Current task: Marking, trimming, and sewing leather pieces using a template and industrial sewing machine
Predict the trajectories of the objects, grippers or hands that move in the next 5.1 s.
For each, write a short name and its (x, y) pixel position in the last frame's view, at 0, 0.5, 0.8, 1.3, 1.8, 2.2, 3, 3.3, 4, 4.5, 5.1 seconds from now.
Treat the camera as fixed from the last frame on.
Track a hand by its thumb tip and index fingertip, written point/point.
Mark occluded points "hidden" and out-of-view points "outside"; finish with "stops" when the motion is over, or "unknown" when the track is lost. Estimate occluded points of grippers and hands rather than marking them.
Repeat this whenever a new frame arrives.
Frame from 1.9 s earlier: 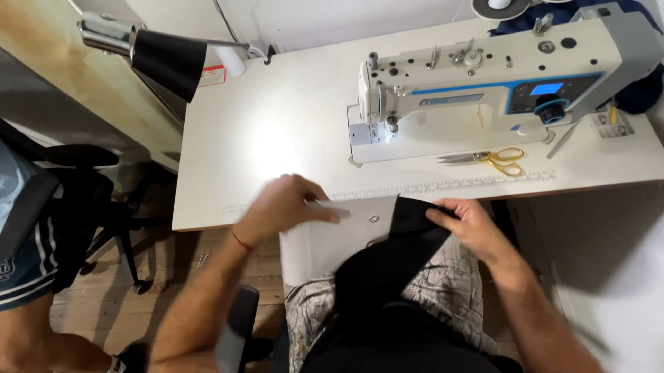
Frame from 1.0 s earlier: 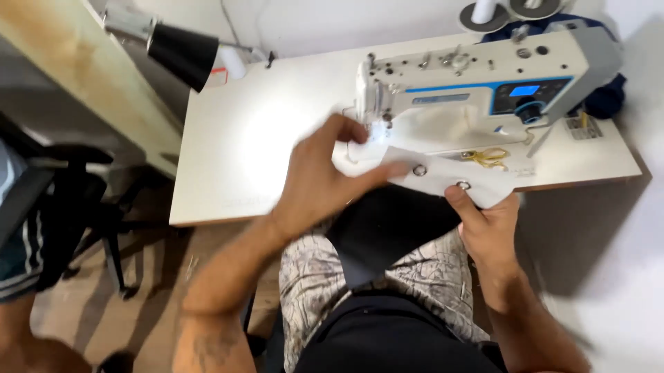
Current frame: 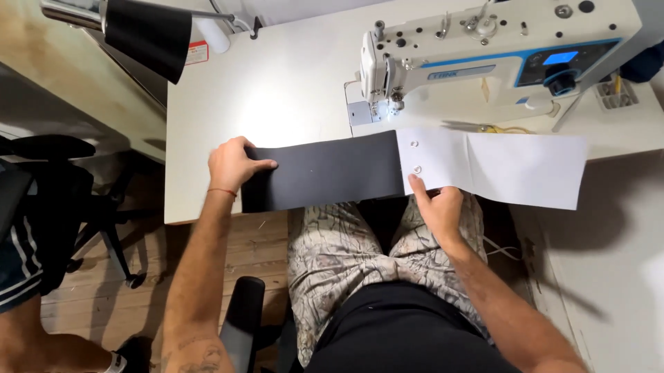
black and white leather strip with eyelets: (400, 164) (380, 155) (369, 159) (361, 165) (362, 162) (363, 162) (382, 152) (382, 152) (381, 149) (378, 149) (385, 137)
yellow-handled scissors: (491, 130) (491, 130) (491, 130) (491, 130) (491, 130) (460, 119) (607, 135) (613, 136) (615, 127) stops
left hand: (272, 167)/(252, 150) (376, 173)/(379, 160) (359, 184)/(365, 165) (350, 190)/(363, 166) (366, 186)/(373, 161) (367, 183)/(375, 163) (382, 173)/(390, 151) (384, 173)/(391, 148) (382, 170)/(390, 148) (381, 171)/(389, 149) (389, 159)/(395, 136)
right hand: (411, 179)/(424, 207) (398, 192)/(406, 204) (404, 203)/(416, 164) (364, 180)/(357, 147) (404, 139)/(402, 117) (419, 133)/(415, 129) (648, 107)/(652, 112) (641, 99)/(643, 115) (504, 162)/(511, 158) (419, 166)/(427, 141) (424, 147)/(426, 113)

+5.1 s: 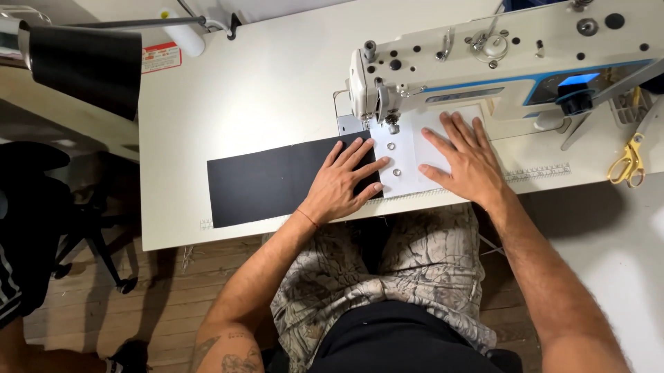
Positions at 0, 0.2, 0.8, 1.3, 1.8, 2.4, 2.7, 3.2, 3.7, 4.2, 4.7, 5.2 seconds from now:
left hand: (382, 187)/(388, 159) (380, 183)/(386, 157) (377, 180)/(384, 154) (376, 180)/(382, 151) (376, 168)/(374, 146) (375, 176)/(373, 147) stops
right hand: (421, 169)/(424, 131) (419, 167)/(422, 128) (416, 163)/(420, 124) (415, 163)/(419, 123) (415, 162)/(420, 124) (389, 184)/(387, 179) (385, 197)/(379, 186) (385, 200)/(380, 186) (383, 198)/(380, 186) (382, 199)/(380, 183) (481, 154)/(507, 137) (473, 156)/(500, 143)

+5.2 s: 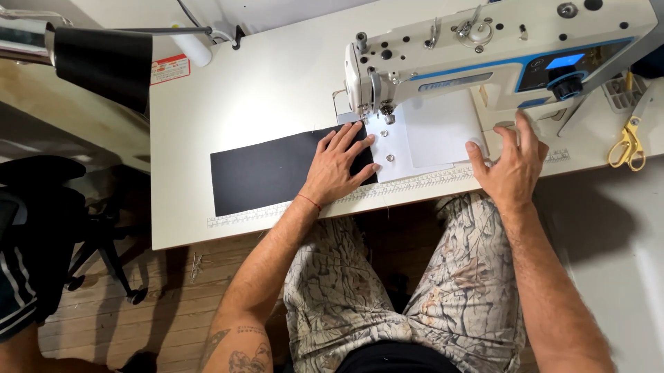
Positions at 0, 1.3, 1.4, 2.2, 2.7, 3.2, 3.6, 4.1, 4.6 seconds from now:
black and white leather strip with eyelets: (371, 151) (368, 144) (369, 143) (366, 136) (366, 132) (364, 126) (362, 119) (359, 115) (357, 110)
left hand: (376, 166)/(374, 138) (377, 160)/(358, 118) unknown
right hand: (470, 144)/(496, 130) (364, 214)/(376, 171) (363, 213)/(376, 170) (361, 208)/(375, 162) (361, 203)/(374, 159) (359, 197)/(373, 154) (362, 193)/(372, 149) (366, 182)/(371, 140) (366, 181)/(370, 135)

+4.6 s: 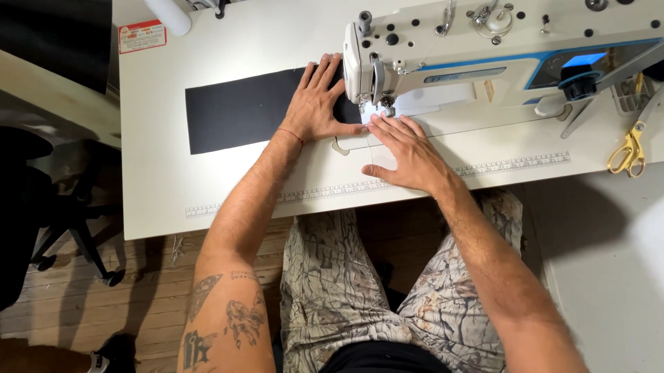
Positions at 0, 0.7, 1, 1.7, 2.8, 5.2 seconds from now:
black and white leather strip with eyelets: (357, 93) (353, 86) (352, 82) (343, 78) (324, 86) (251, 133)
yellow-handled scissors: (634, 139) (634, 139) (634, 139) (634, 139) (634, 139) (563, 209)
left hand: (366, 131)/(356, 68) (364, 130)/(354, 61) (364, 129)/(352, 61) (366, 119)/(343, 54) (344, 100)/(347, 71) (218, 119)/(219, 120)
right hand: (363, 172)/(369, 122) (486, 137)/(513, 115) (497, 130)/(504, 129) (497, 138)/(517, 117) (487, 142)/(513, 115) (546, 235)/(522, 232)

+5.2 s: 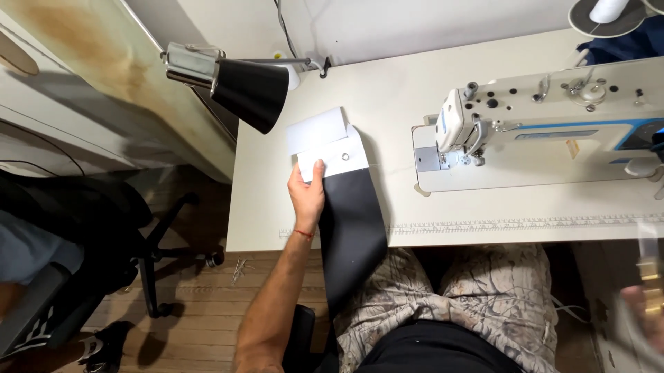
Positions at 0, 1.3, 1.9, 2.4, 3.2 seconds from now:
black and white leather strip with eyelets: (343, 173) (346, 195) (341, 195) (311, 193) (308, 203)
yellow-handled scissors: (651, 278) (390, 220) (389, 217) (398, 224) (534, 175)
left hand: (320, 159)/(319, 160) (323, 182)/(322, 192) (318, 179)/(319, 190) (291, 182)/(286, 187) (292, 194)/(284, 191)
right hand: (631, 304)/(601, 297) (382, 218)/(395, 252) (382, 216)/(391, 256) (393, 234)/(416, 264) (492, 193)/(502, 185)

